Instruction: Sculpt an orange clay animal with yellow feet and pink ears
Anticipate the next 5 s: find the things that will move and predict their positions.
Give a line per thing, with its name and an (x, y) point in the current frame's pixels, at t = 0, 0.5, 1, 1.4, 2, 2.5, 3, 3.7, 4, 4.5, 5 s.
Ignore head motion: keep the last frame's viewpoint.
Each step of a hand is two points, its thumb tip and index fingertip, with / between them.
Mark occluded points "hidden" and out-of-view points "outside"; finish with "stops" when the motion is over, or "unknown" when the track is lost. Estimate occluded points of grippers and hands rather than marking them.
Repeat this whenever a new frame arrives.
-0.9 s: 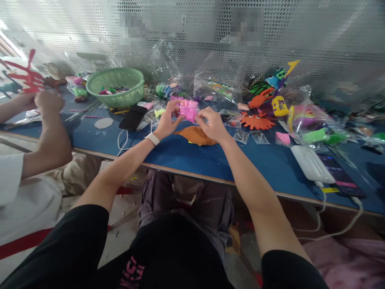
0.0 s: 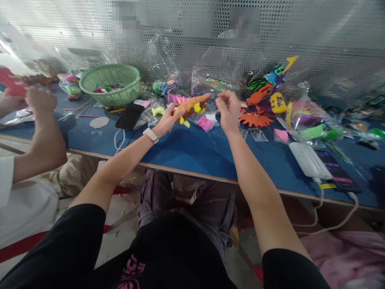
orange clay animal with yellow feet: (197, 124) (189, 108) (188, 104) (189, 104) (190, 105) (188, 108) (188, 108) (188, 108) (189, 108) (188, 108) (183, 107)
right hand: (217, 97)/(214, 98) (190, 111)/(197, 107) (192, 109)/(197, 105) (195, 105)/(194, 109) (197, 104)/(195, 110) (194, 106)/(194, 116) (188, 112)/(190, 113) (192, 105)/(195, 114) (193, 104)/(194, 114) (194, 104)/(193, 114) (192, 107)/(194, 111)

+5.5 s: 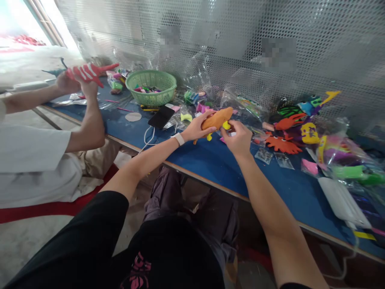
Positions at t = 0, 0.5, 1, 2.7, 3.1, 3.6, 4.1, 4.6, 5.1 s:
orange clay animal with yellow feet: (217, 120) (217, 118) (205, 120) (210, 129) (228, 114) (227, 118) stops
left hand: (217, 130)/(216, 112) (215, 132)/(216, 110) (205, 123)/(211, 117) (198, 136)/(198, 128) (221, 121)/(216, 115) (218, 124)/(211, 120) (220, 129)/(216, 126) (221, 128)/(217, 127) (216, 126)/(215, 124)
right hand: (222, 128)/(224, 123) (221, 127)/(223, 124) (237, 122)/(229, 121) (222, 126)/(223, 127) (243, 120)/(243, 121) (241, 121)/(244, 122) (245, 123)/(250, 121) (247, 120)/(251, 121) (243, 123)/(248, 120)

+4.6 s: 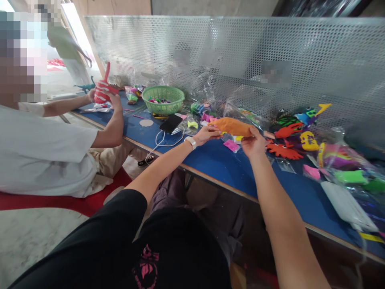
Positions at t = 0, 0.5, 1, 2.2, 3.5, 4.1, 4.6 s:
left hand: (224, 133)/(221, 133) (220, 132)/(219, 131) (218, 132)/(217, 130) (215, 131)/(212, 128) (223, 135)/(218, 131) (224, 136)/(218, 134) (221, 135)/(218, 133)
right hand: (247, 127)/(252, 128) (244, 129)/(248, 127) (242, 129)/(247, 127) (239, 128)/(245, 129) (244, 125)/(246, 128) (241, 126)/(245, 130) (244, 127)/(245, 130)

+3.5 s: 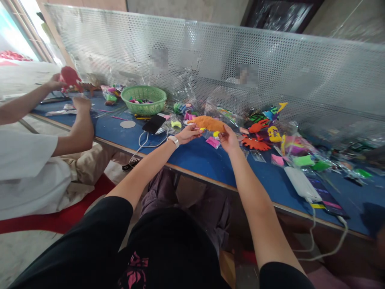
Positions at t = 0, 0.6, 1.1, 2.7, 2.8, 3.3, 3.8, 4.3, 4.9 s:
orange clay animal with yellow feet: (208, 124) (208, 125) (208, 125) (199, 133) (199, 134) (199, 138) (199, 138) (201, 138) (202, 138)
bright pink clay packet: (213, 142) (213, 142) (213, 142) hidden hidden hidden (218, 142) (221, 137) (224, 137)
left hand: (205, 132)/(200, 129) (206, 134)/(200, 132) (203, 133)/(201, 131) (187, 127)/(185, 128) (188, 128)/(185, 129) (186, 128)/(185, 128) (182, 125)/(182, 125) (200, 138)/(200, 131) (201, 142)/(203, 132)
right hand: (222, 123)/(225, 126) (220, 123)/(224, 127) (223, 125)/(224, 127) (208, 133)/(211, 133) (208, 133)/(211, 134) (208, 129)/(210, 136) (216, 147)/(211, 140) (217, 140)/(220, 134) (220, 137)/(221, 133)

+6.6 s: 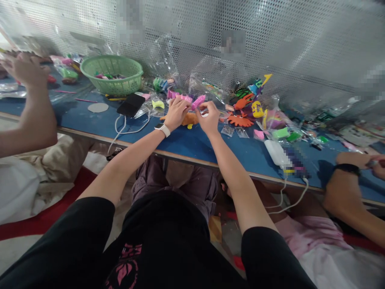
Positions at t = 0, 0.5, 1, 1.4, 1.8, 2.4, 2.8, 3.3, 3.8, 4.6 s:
left hand: (190, 106)/(189, 110) (192, 109)/(192, 112) (191, 111)/(193, 113) (189, 111)/(192, 113) (190, 111)/(192, 112) (192, 114)/(190, 116) (188, 112)/(189, 113) stops
right hand: (195, 107)/(198, 108) (192, 114)/(194, 110) (193, 113)/(192, 112) (191, 113)/(190, 100) (193, 111)/(193, 98) (188, 115)/(190, 98) (191, 113)/(191, 98) (192, 113)/(192, 98) (193, 110)/(192, 98) (197, 108)/(196, 97)

